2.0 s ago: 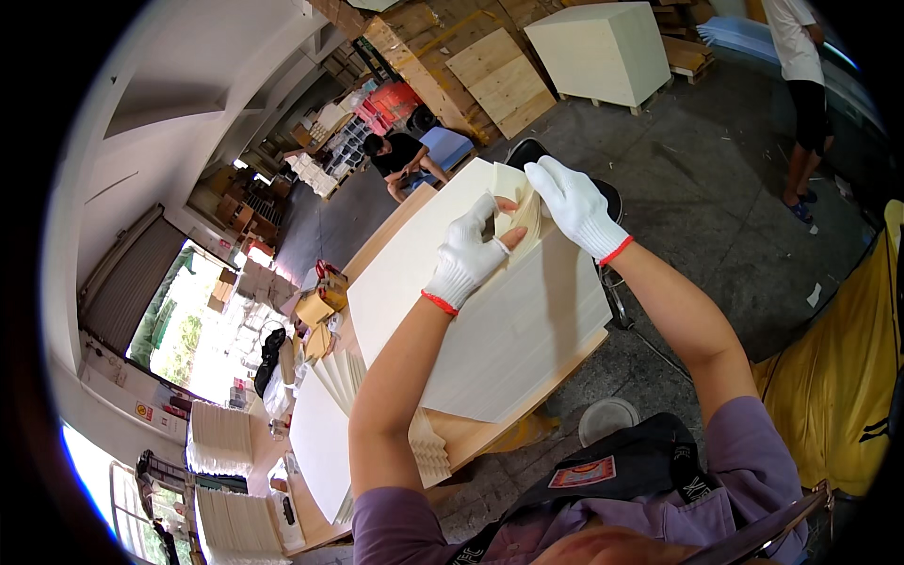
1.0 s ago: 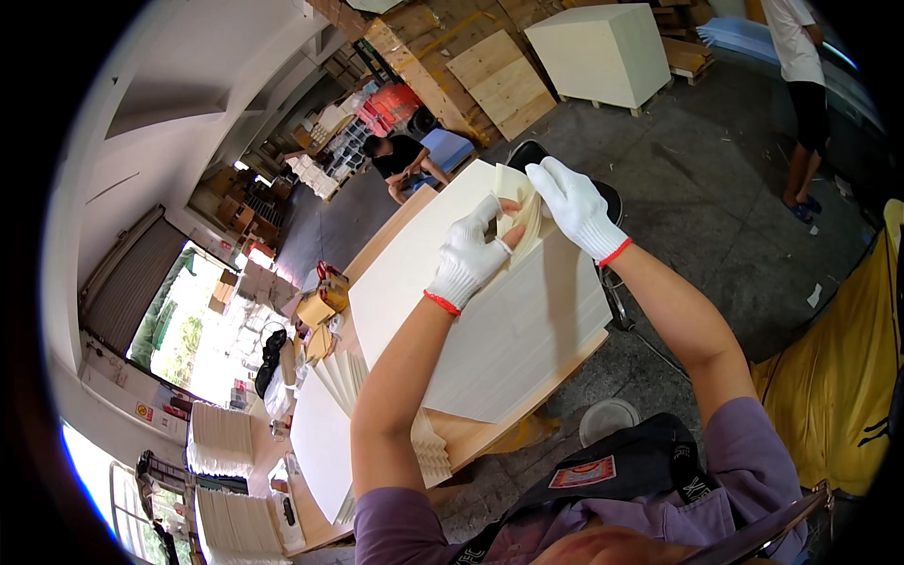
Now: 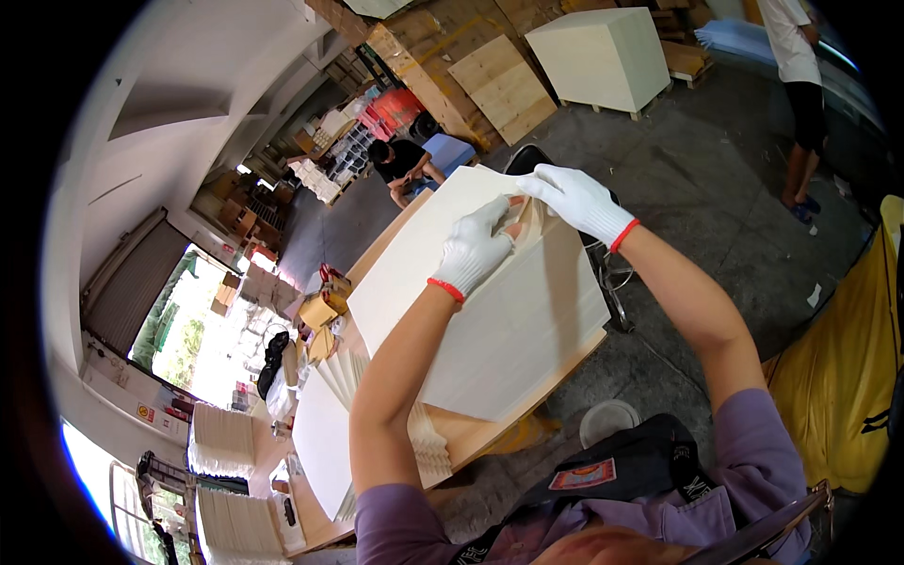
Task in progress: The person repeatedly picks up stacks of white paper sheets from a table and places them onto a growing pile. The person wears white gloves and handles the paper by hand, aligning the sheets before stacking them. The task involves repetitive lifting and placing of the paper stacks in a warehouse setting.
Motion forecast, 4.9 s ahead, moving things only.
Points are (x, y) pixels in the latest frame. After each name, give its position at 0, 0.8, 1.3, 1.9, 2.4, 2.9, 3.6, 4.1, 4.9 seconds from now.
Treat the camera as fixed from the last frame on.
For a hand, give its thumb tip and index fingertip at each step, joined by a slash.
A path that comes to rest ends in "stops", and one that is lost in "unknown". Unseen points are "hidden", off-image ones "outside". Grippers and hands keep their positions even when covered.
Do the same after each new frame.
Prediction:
right hand: (524, 181)/(545, 193) (538, 174)/(546, 192) (538, 174)/(548, 195) (538, 174)/(549, 195) (537, 177)/(552, 197) (545, 189)/(572, 195) (531, 193)/(546, 193) (538, 180)/(544, 195) (540, 180)/(547, 195)

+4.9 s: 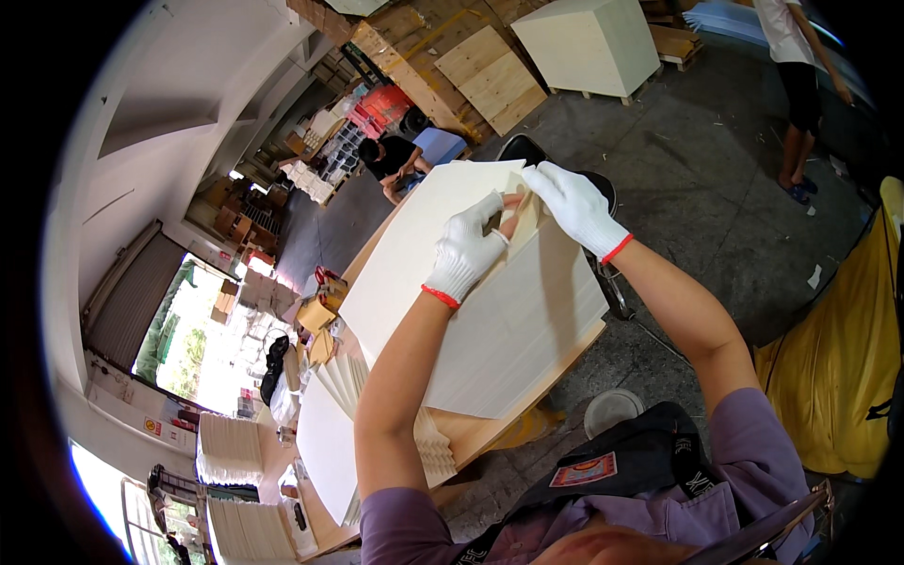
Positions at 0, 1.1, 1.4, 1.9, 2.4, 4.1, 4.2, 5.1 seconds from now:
right hand: (529, 173)/(538, 188) (530, 174)/(547, 192) (532, 174)/(546, 190) (531, 175)/(544, 189) (538, 205)/(567, 209) (532, 172)/(541, 189) stops

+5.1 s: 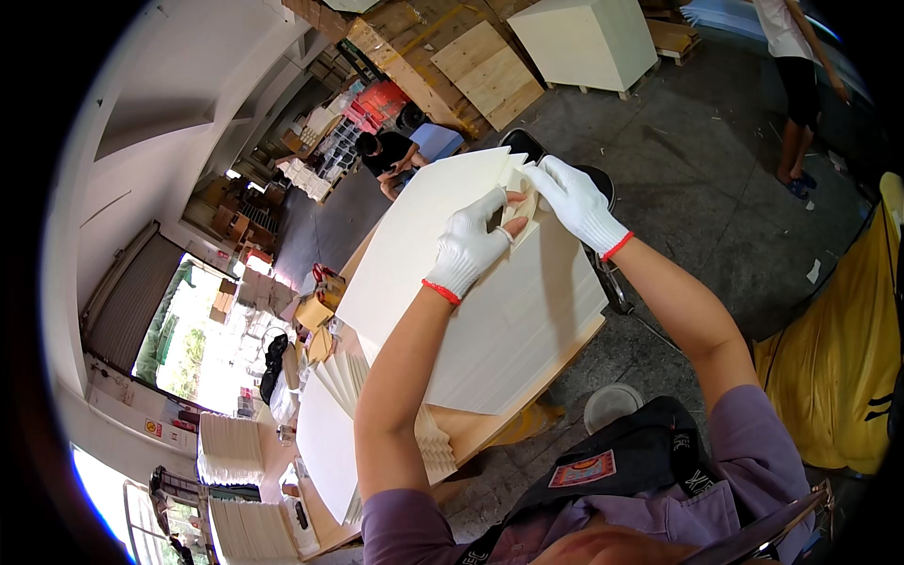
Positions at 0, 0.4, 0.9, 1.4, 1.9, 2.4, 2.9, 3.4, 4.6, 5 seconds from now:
batch of white paper sheets: (420, 232) (419, 232) (420, 231) (410, 251) (428, 252) (468, 331) (257, 443) (317, 448) (328, 438) (328, 438)
left hand: (522, 222)/(516, 202) (508, 210)/(514, 194) (519, 225)/(521, 196) (494, 230)/(495, 192) (456, 370)/(473, 345) (448, 398)/(449, 379) (314, 488)/(312, 473) (349, 480)/(347, 476) (484, 232)/(487, 206) (501, 228)/(506, 213)
right hand: (530, 169)/(541, 185) (529, 168)/(540, 188) (531, 170)/(543, 186) (503, 180)/(490, 189) (482, 220)/(479, 224) (607, 241)/(588, 238) (332, 444)/(344, 431) (360, 436)/(383, 432) (547, 187)/(582, 184) (507, 191)/(536, 181)

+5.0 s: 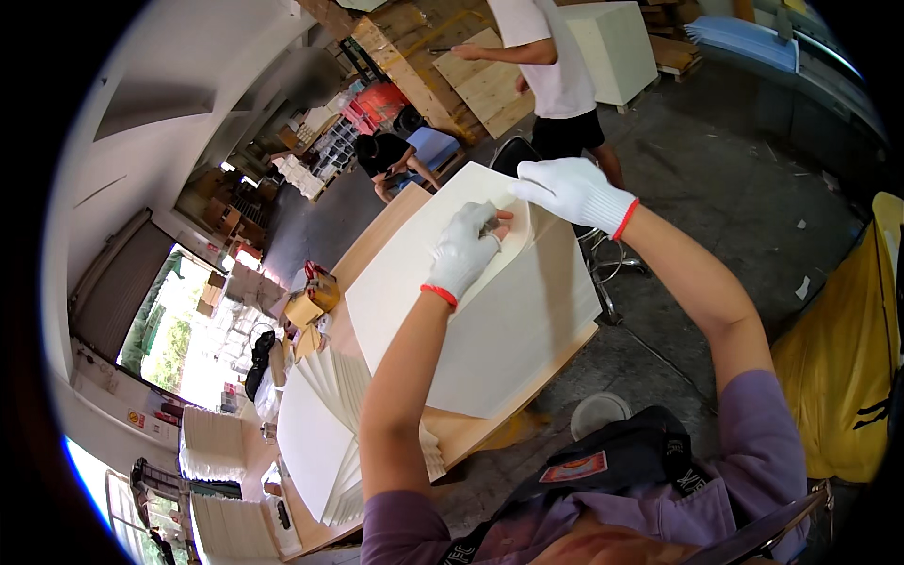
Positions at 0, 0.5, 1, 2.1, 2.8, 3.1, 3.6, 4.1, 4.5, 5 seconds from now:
left hand: (501, 232)/(507, 217) (516, 237)/(508, 205) (509, 234)/(506, 205) (517, 233)/(514, 214) (519, 236)/(508, 218) (512, 245)/(521, 204) (507, 226)/(507, 198) (515, 228)/(514, 205) (515, 224)/(512, 196) (521, 233)/(517, 212)
right hand: (511, 195)/(538, 187) (529, 174)/(534, 191) (531, 174)/(542, 193) (531, 177)/(541, 192) (530, 177)/(543, 194) (539, 178)/(553, 191) (542, 211)/(563, 207) (532, 177)/(540, 196) stops

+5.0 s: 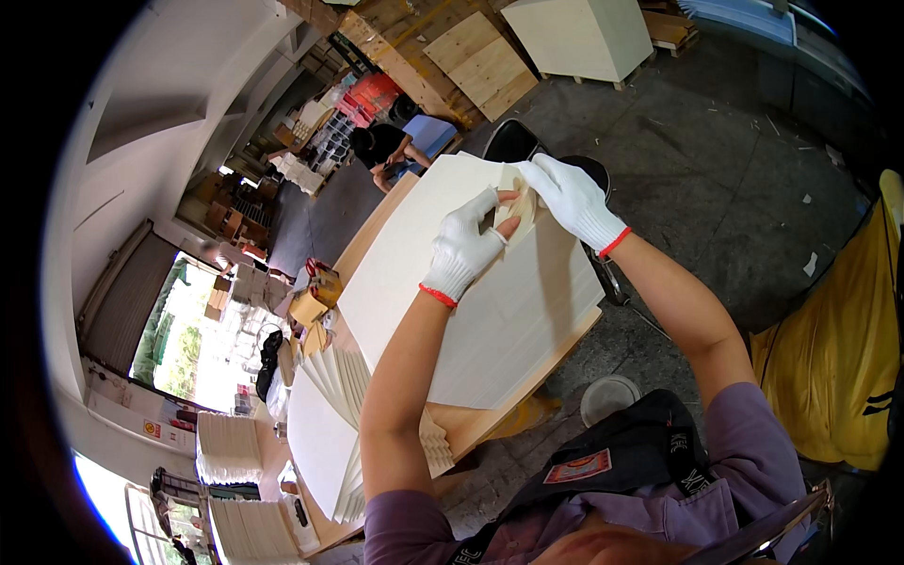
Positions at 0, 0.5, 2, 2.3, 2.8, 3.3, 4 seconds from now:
left hand: (515, 222)/(511, 199) (515, 224)/(512, 199) (497, 227)/(499, 197) (502, 212)/(498, 187) stops
right hand: (526, 164)/(537, 180) (527, 165)/(534, 180) (526, 209)/(546, 199) (519, 197)/(538, 183) (527, 166)/(539, 186) stops

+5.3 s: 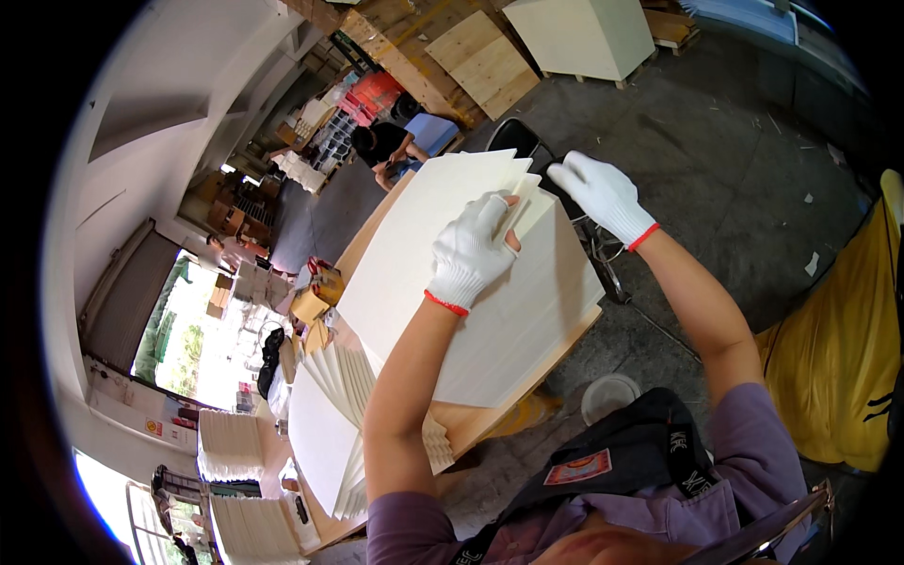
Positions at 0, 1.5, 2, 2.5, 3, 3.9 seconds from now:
right hand: (550, 166)/(569, 185) (528, 174)/(532, 178) (530, 171)/(535, 179) (530, 174)/(538, 180) (530, 174)/(542, 183) (507, 180)/(496, 184)

